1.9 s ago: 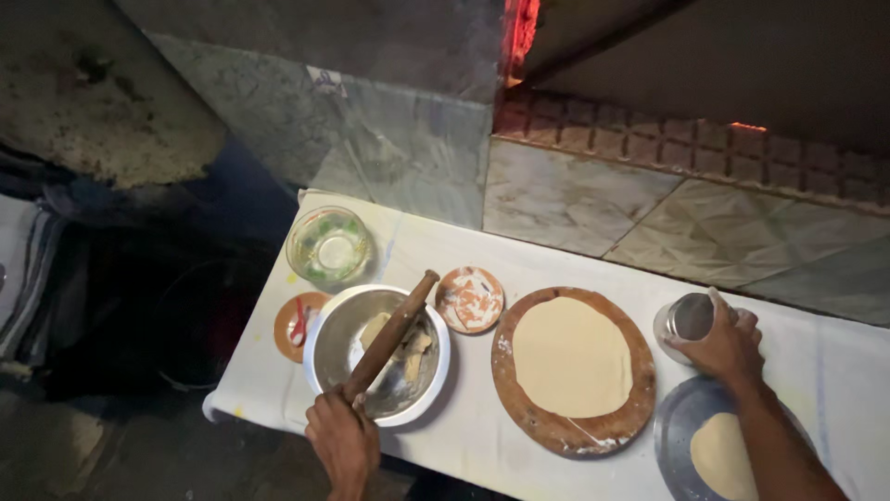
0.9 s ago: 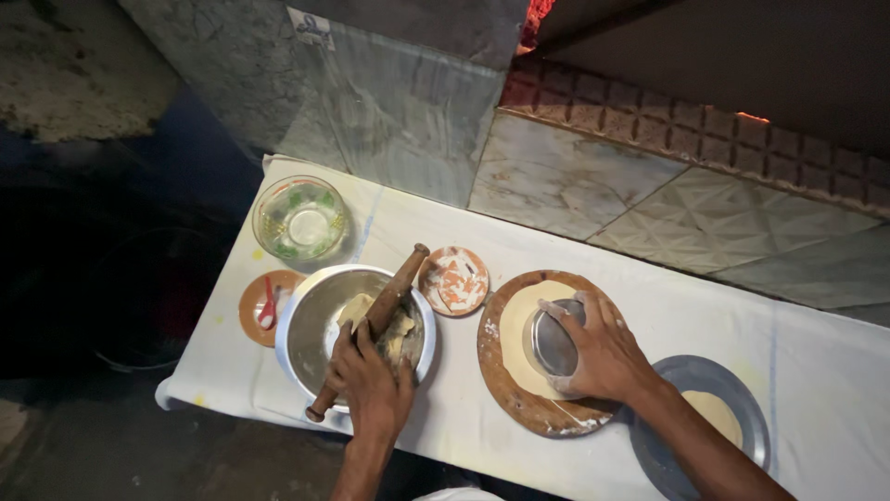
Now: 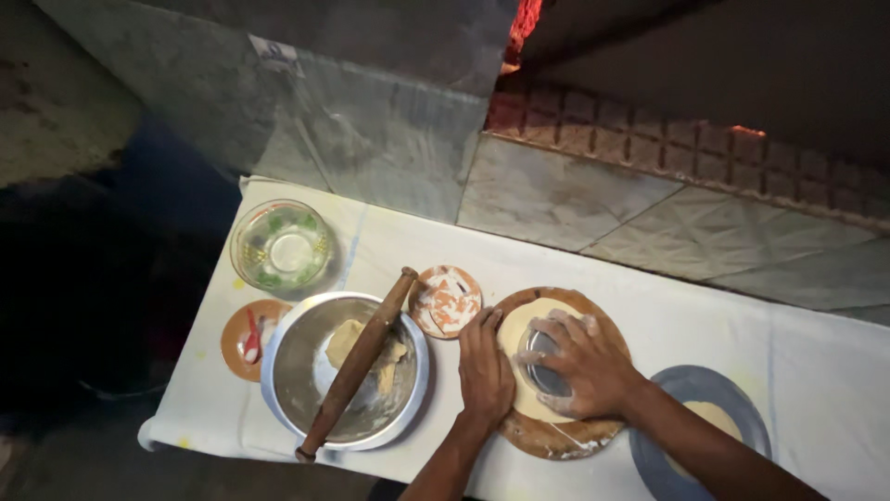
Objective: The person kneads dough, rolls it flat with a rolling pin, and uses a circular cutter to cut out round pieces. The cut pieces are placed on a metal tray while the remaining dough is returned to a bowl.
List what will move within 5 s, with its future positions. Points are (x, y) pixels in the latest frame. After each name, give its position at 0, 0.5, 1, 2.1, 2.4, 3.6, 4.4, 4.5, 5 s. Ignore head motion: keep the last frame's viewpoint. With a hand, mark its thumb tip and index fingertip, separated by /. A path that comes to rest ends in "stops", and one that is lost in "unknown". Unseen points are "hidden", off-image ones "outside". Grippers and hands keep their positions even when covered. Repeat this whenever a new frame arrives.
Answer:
round steel tin cutter: (551, 360) (552, 357) (548, 353) (657, 318) (659, 327) (695, 346) stops
dough trimmings: hidden hidden hidden (602, 377) (599, 378) (598, 362) (751, 382) (728, 356) (538, 352)
left hand: (495, 350)/(496, 310) (500, 350)/(497, 309) (500, 351)/(498, 309) (512, 341)/(500, 322) (504, 336)/(498, 328) (582, 312)/(581, 301) (577, 391)/(573, 349) (616, 383)/(602, 359) (541, 358)/(563, 351)
right hand: (542, 401)/(517, 356) (534, 400)/(510, 349) (536, 375)/(537, 321) (640, 319)/(676, 267) (631, 326)/(664, 280) (591, 400)/(612, 334) (785, 362)/(763, 346) (738, 360)/(731, 337) (524, 378)/(526, 344)

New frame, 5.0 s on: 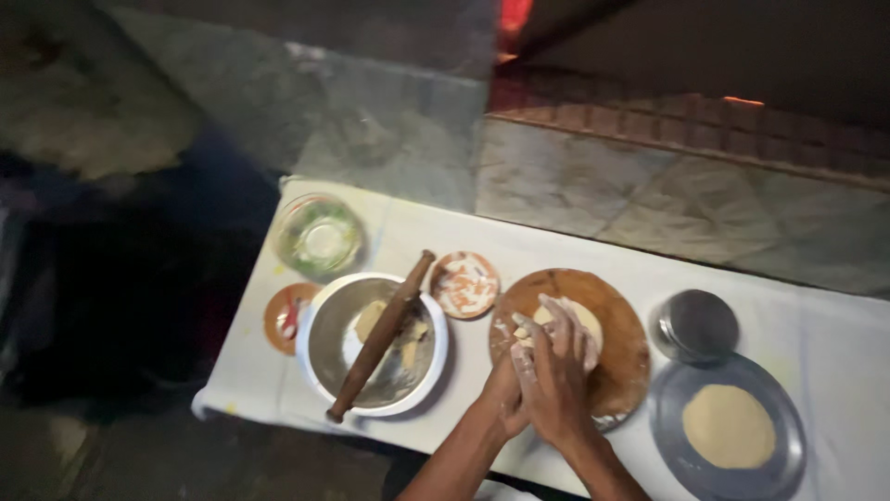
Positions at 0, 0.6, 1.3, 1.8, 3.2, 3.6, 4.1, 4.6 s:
wooden rolling pin: (381, 335) (385, 328) (336, 308) (414, 318) (404, 327) stops
flat rolled dough round: (577, 331) (577, 331) (577, 331) (565, 332) (558, 339) (578, 343) (567, 337) (567, 339)
dough trimmings: (535, 328) (469, 330) (409, 331) hidden hidden hidden hidden hidden
left hand: (539, 336)/(562, 330) (413, 338)/(412, 329) (394, 293)/(346, 265) (431, 303)/(418, 288) (527, 350)/(539, 298) (547, 329)/(567, 305) (530, 325)/(536, 313) (530, 329)/(548, 312)
right hand: (519, 351)/(521, 319) (510, 362)/(512, 353) (592, 320)/(601, 295) (583, 325)/(592, 298) (581, 352)/(576, 329) (570, 362)/(574, 332) (586, 370)/(581, 351) (582, 362)/(585, 350)

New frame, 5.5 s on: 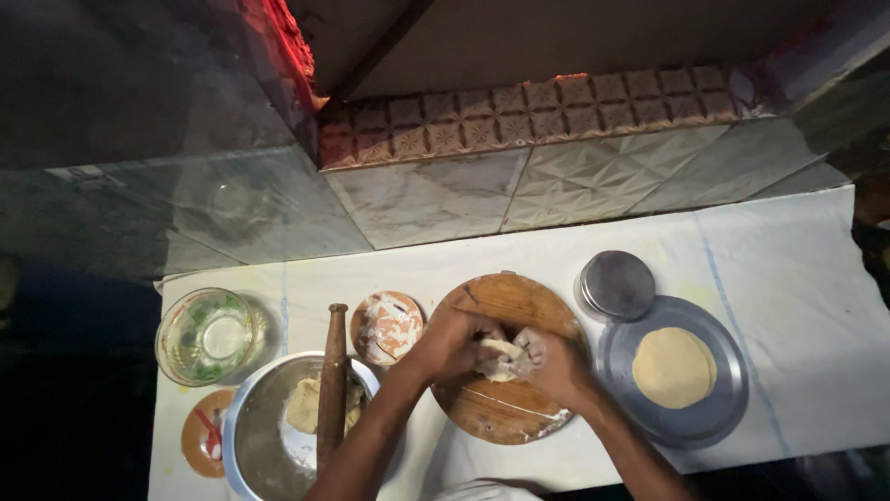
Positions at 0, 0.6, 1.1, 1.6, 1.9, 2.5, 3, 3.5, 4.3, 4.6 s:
wooden rolling pin: (332, 406) (332, 406) (332, 406) (332, 406) (332, 406) (340, 410) (266, 409) (275, 398) (276, 392) (283, 392)
flat rolled dough round: (502, 356) (564, 351) (658, 420) (681, 378) (649, 344) stops
lump of dough: hidden hidden hidden hidden hidden hidden (361, 419) (358, 421) (363, 378) (355, 373)
left hand: (496, 358)/(499, 343) (541, 357)/(556, 351) (623, 418)/(625, 417) (658, 373)/(646, 357) (598, 397)/(590, 384) (355, 437)/(317, 433) (285, 432)/(263, 440) (295, 429)/(262, 421) stops
right hand: (513, 368)/(518, 359) (575, 353)/(567, 333) (668, 414)/(652, 401) (695, 394)/(703, 383) (694, 414)/(701, 405) (438, 405)/(439, 389) (365, 388)/(337, 366) (335, 389)/(310, 372) (381, 389)/(376, 357) (372, 396)/(355, 365)

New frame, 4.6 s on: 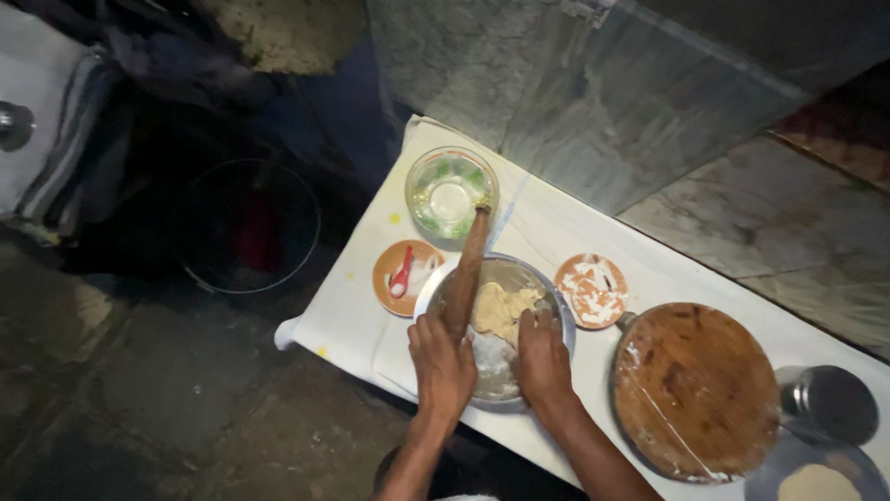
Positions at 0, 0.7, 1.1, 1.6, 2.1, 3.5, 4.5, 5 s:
wooden rolling pin: (460, 296) (473, 298) (487, 301) (477, 307) stops
lump of dough: (520, 323) (548, 335) (538, 335) (554, 339) (612, 365) (641, 400) (692, 415) (705, 401)
left hand: (467, 340)/(442, 308) (484, 348)/(452, 304) (506, 356)/(491, 308) (532, 355)/(539, 335) (527, 351)/(522, 316) (633, 365)/(656, 377) (649, 372)/(687, 351) (675, 353)/(708, 359)
right hand: (523, 353)/(527, 317) (561, 328)/(531, 318) (528, 346)/(529, 329) (542, 348)/(542, 340) (627, 380)/(594, 349) (662, 416)/(664, 389) (682, 398)/(720, 350) (714, 380)/(737, 330)

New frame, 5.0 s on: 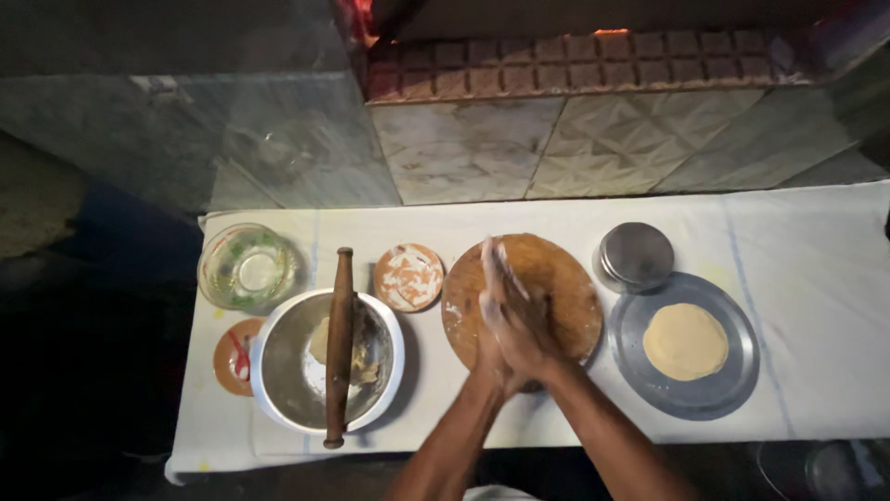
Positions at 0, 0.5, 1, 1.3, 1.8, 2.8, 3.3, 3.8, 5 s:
lump of dough: (509, 317) (499, 316) (512, 322) (501, 309) (495, 299) (511, 298) (506, 309) (510, 306) (498, 298)
left hand: (479, 291)/(513, 279) (485, 292)/(497, 266) (445, 273)/(488, 253) (466, 270)/(524, 263) (473, 270)/(504, 267) (494, 279)/(513, 257) (494, 296)/(533, 281) (473, 284)/(506, 262) (479, 267)/(508, 253)
right hand: (483, 301)/(491, 250) (473, 302)/(481, 254) (512, 318)/(522, 265) (499, 319)/(481, 266) (485, 303)/(490, 270) (489, 272)/(501, 225) (485, 285)/(495, 233) (476, 307)/(478, 249) (485, 255)/(500, 204)

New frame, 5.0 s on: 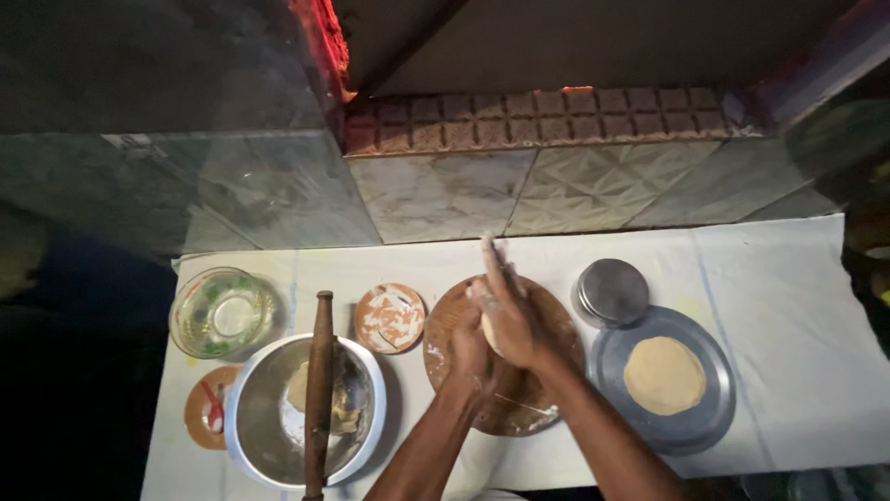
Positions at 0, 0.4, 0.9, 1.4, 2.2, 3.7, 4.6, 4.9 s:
lump of dough: (492, 331) (500, 349) (505, 336) (498, 343) (507, 341) (522, 327) (401, 325) (407, 321)
left hand: (474, 300)/(502, 286) (490, 312)/(517, 289) (494, 302)/(513, 285) (466, 292)/(503, 271) (489, 316)/(518, 298) (425, 319)/(499, 303) (440, 381)/(447, 380) (433, 399)/(431, 385)
right hand: (479, 289)/(493, 239) (478, 320)/(490, 265) (514, 300)/(495, 268) (526, 283)/(509, 259) (482, 325)/(486, 270) (531, 341)/(537, 320) (409, 321)/(405, 301) (423, 320)/(407, 304)

